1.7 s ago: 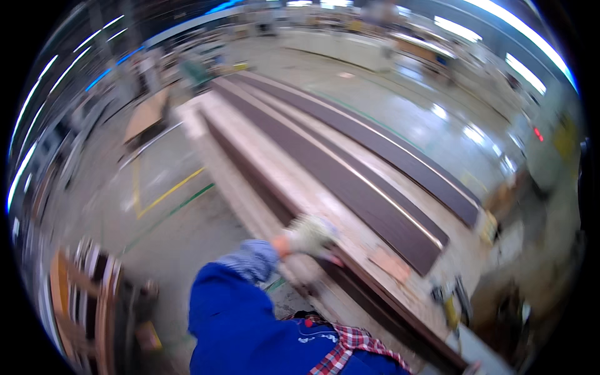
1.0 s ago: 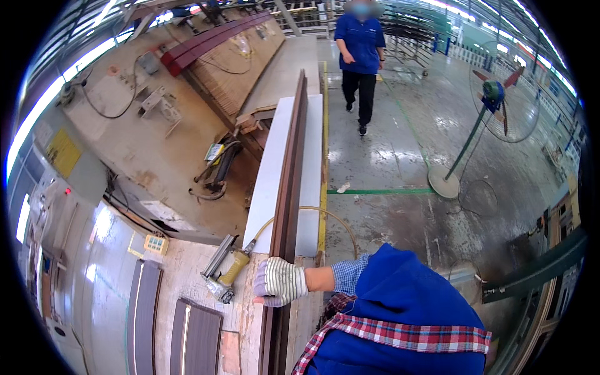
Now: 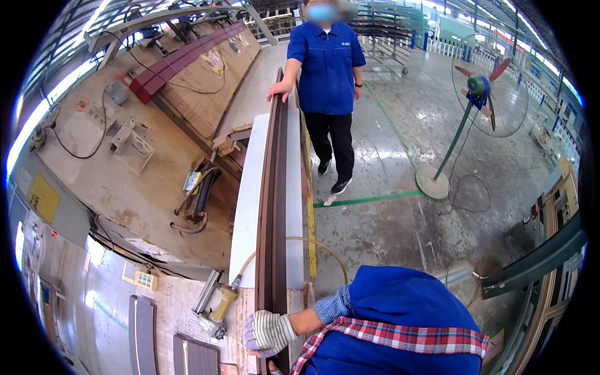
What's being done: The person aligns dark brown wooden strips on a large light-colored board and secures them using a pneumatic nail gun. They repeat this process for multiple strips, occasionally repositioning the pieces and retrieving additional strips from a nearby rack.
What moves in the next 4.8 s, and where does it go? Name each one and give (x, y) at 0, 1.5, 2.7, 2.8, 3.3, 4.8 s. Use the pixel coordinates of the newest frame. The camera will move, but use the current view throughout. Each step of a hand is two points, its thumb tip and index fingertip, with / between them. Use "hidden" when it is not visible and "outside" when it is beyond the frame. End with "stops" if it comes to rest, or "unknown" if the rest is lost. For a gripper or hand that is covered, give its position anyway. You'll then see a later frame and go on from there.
long dark brown wooden strips: (272, 216) (261, 211) (253, 219) (252, 219) (250, 217) (249, 209)
left hand: (271, 367)/(255, 374) outside outside outside outside (251, 369)/(235, 374)
right hand: (253, 352)/(259, 344) (240, 304)/(243, 297) (235, 315)/(237, 309) (235, 315)/(236, 309) (237, 309)/(237, 303) (231, 303)/(232, 298)

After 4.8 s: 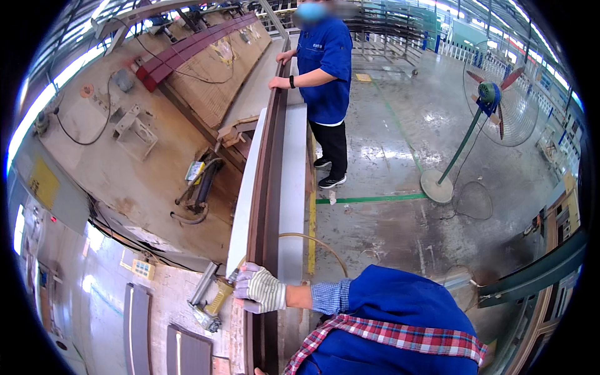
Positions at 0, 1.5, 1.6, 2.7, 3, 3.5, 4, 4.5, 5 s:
long dark brown wooden strips: (264, 204) (265, 204) (265, 205) (263, 209) (264, 211) (263, 212) (265, 221) (263, 213) (264, 210)
left hand: (258, 369)/(240, 373) (258, 372)/outside (257, 373)/outside outside outside outside outside outside outside
right hand: (241, 302)/(242, 296) (240, 301)/(244, 297) (241, 302)/(244, 297) (240, 320)/(243, 313) outside/(250, 366) outside/(249, 369) outside/(247, 370) outside/(251, 368) (263, 357)/(246, 337)

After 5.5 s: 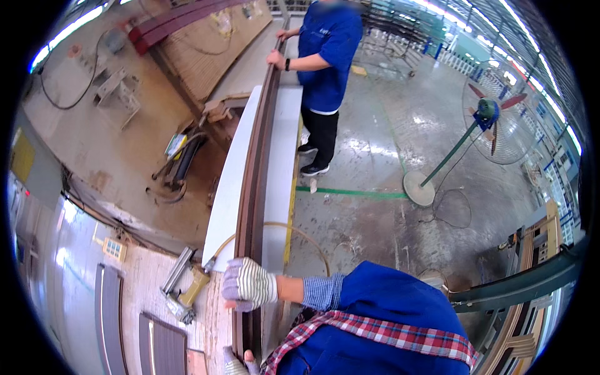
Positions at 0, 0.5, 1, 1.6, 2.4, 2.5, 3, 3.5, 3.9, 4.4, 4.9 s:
left hand: (249, 353)/(233, 349) (241, 349)/(240, 349) (249, 349)/(234, 348) (249, 350)/(240, 356) (250, 353)/(241, 358) (250, 353)/(241, 357) (257, 355)/(238, 358) (260, 357)/(235, 356) (260, 356)/(234, 355) (252, 351)/(232, 355) (251, 354)/(235, 359)

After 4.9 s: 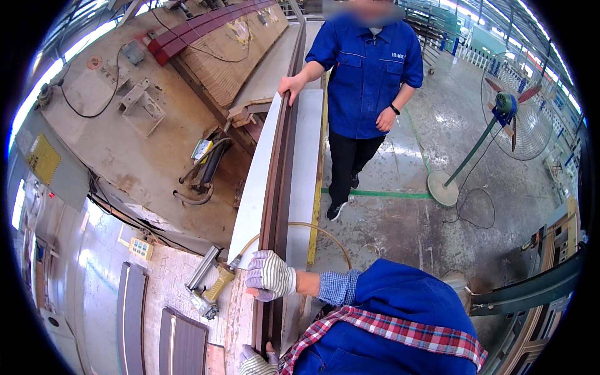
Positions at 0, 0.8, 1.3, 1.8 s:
long dark brown wooden strips: (277, 186) (275, 202) (270, 220) (261, 252)
right hand: (251, 291)/(251, 283) (251, 292)/(253, 284) (254, 288)/(257, 282) (255, 277)/(259, 276)

